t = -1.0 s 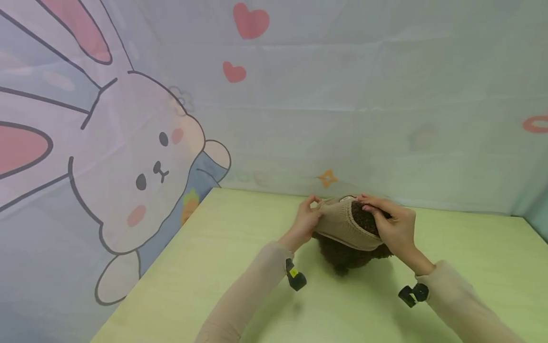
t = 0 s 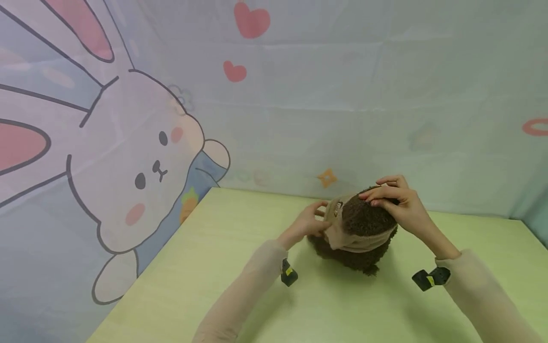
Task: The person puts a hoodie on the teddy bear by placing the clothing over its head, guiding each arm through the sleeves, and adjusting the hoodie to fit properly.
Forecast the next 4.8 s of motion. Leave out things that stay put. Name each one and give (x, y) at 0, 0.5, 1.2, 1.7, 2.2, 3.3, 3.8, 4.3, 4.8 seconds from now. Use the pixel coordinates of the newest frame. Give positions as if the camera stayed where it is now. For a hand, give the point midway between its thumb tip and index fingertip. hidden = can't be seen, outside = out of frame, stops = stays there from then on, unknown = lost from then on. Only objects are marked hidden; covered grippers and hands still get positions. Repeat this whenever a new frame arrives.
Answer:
tan toy hoodie with badge: (346, 234) (341, 242) (346, 213) (361, 215) (360, 215) (358, 213) (354, 218) (358, 236) (359, 234)
left hand: (328, 211) (337, 198) (331, 191) (333, 209) (342, 211) (342, 209) (338, 225) (332, 239) (321, 215)
right hand: (362, 200) (361, 208) (364, 187) (377, 183) (359, 181) (354, 180) (355, 178) (362, 173) (360, 178)

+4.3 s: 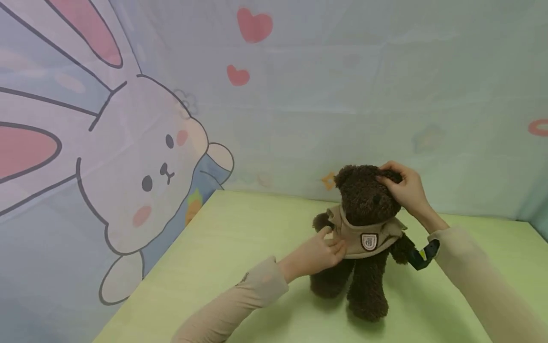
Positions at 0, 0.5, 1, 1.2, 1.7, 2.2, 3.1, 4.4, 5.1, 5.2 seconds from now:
left hand: (337, 240) (326, 216) (329, 212) (328, 206) (325, 205) (329, 215) (331, 205) (318, 229) (314, 234) (313, 234)
right hand: (367, 174) (365, 178) (365, 176) (364, 176) (365, 182) (374, 186) (364, 193) (379, 190) (372, 191) (372, 192)

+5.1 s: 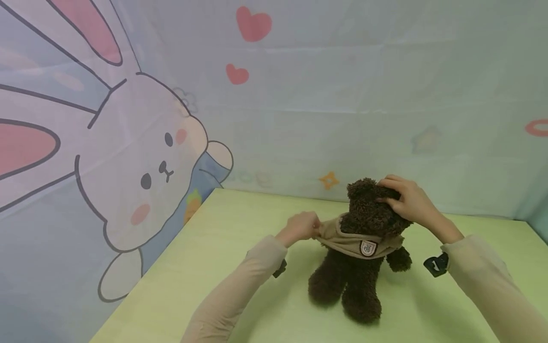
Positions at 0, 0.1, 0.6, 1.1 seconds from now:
left hand: (313, 233) (312, 233) (317, 241) (327, 245)
right hand: (371, 190) (370, 191) (364, 196) (361, 196)

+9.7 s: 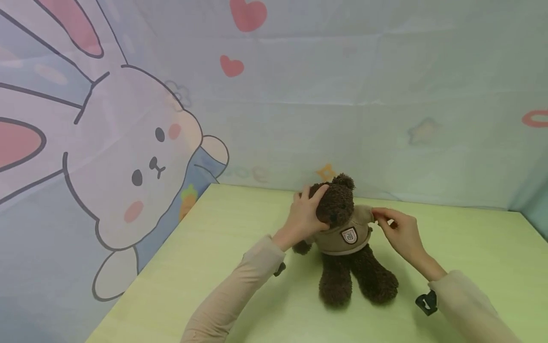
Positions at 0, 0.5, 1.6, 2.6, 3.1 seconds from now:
right hand: (365, 211) (360, 214) (362, 211) (356, 195) unknown

